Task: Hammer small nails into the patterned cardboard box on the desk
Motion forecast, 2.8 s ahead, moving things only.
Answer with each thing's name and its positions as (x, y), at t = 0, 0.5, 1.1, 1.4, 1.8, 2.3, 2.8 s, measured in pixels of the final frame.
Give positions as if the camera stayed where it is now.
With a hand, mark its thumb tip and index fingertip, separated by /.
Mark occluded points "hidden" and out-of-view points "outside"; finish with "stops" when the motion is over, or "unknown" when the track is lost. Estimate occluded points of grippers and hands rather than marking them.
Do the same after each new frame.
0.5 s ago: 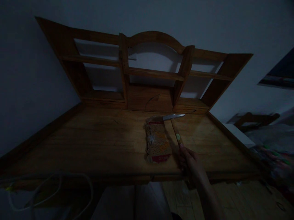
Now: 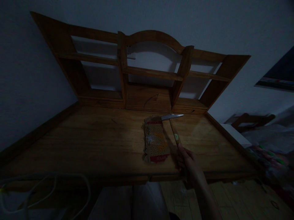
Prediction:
wooden-handled hammer: (176, 136) (173, 133) (165, 133) (162, 133) (166, 134) (184, 142) (177, 143)
right hand: (181, 145)/(180, 154) (168, 148)/(169, 150) (162, 152)/(166, 151) (162, 154)/(165, 152) (163, 149)/(165, 151) (190, 156)/(194, 157) (187, 156)/(196, 155)

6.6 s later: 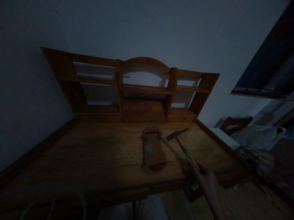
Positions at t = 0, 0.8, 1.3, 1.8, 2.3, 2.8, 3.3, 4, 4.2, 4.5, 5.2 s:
wooden-handled hammer: (187, 153) (186, 153) (186, 153) (185, 153) (185, 154) (185, 156) (176, 157) (172, 161) (171, 159) (176, 153) (172, 157)
small metal nail: (136, 155) (136, 155) (138, 155) (147, 150) (148, 151) (150, 154) stops
right hand: (191, 164)/(192, 169) (191, 164)/(193, 168) (190, 164)/(192, 168) (190, 164)/(192, 169) (190, 164)/(192, 170) (193, 168)/(200, 167) (185, 168)/(192, 166) (183, 171)/(191, 170) (183, 170)/(192, 169) (185, 164)/(192, 166) (181, 169)/(192, 172)

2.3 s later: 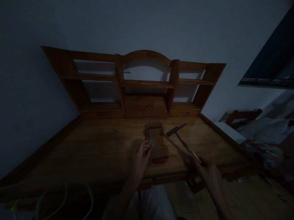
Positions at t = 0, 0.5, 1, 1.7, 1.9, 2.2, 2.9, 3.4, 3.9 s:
wooden-handled hammer: (187, 148) (187, 149) (178, 150) (174, 154) (173, 152) (177, 147) (174, 151) (180, 148) (184, 141)
left hand: (150, 149)/(150, 143) (151, 149)/(148, 144) (151, 150)/(148, 148) (150, 150)/(148, 151) (150, 150)/(148, 152) (150, 150)/(148, 152) (150, 150)/(148, 153) (150, 150)/(149, 148) (149, 157)/(152, 145)
right hand: (192, 157)/(194, 163) (195, 161)/(202, 160) (187, 161)/(194, 159) (184, 163)/(192, 163) (185, 163)/(193, 162) (186, 157)/(193, 159) (182, 161)/(193, 165) (187, 159)/(195, 166) (189, 149)/(192, 157)

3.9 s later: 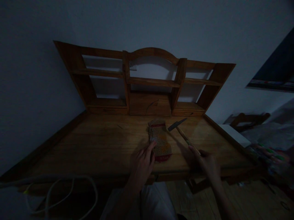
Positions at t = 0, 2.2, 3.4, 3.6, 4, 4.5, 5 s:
wooden-handled hammer: (187, 141) (184, 143) (190, 151) (186, 152) (182, 150) (182, 148) (185, 145)
left hand: (153, 154)/(156, 143) (151, 148)/(145, 148) (154, 150)/(153, 149) stops
right hand: (192, 149)/(196, 158) (191, 148)/(193, 158) (200, 165)/(209, 164) (198, 165)/(206, 161) (195, 161)/(201, 160) (194, 160)/(200, 157) (196, 157)/(203, 156)

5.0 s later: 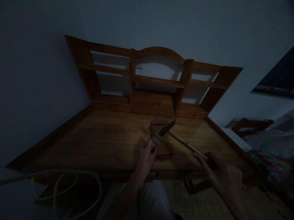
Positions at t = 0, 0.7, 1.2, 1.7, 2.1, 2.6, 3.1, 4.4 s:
wooden-handled hammer: (187, 145) (182, 145) (179, 153) (188, 144) (190, 141) (187, 142) stops
left hand: (155, 148)/(155, 148) (155, 149)/(156, 148) (155, 149)/(155, 148) (156, 151)/(157, 145) (157, 155)/(161, 145) (157, 154)/(159, 143) (154, 143)/(158, 131) (154, 141)/(158, 129)
right hand: (198, 158)/(204, 157) (193, 157)/(200, 156) (193, 165)/(200, 163) (196, 156)/(199, 162) (196, 151)/(197, 161) (195, 150)/(195, 160) stops

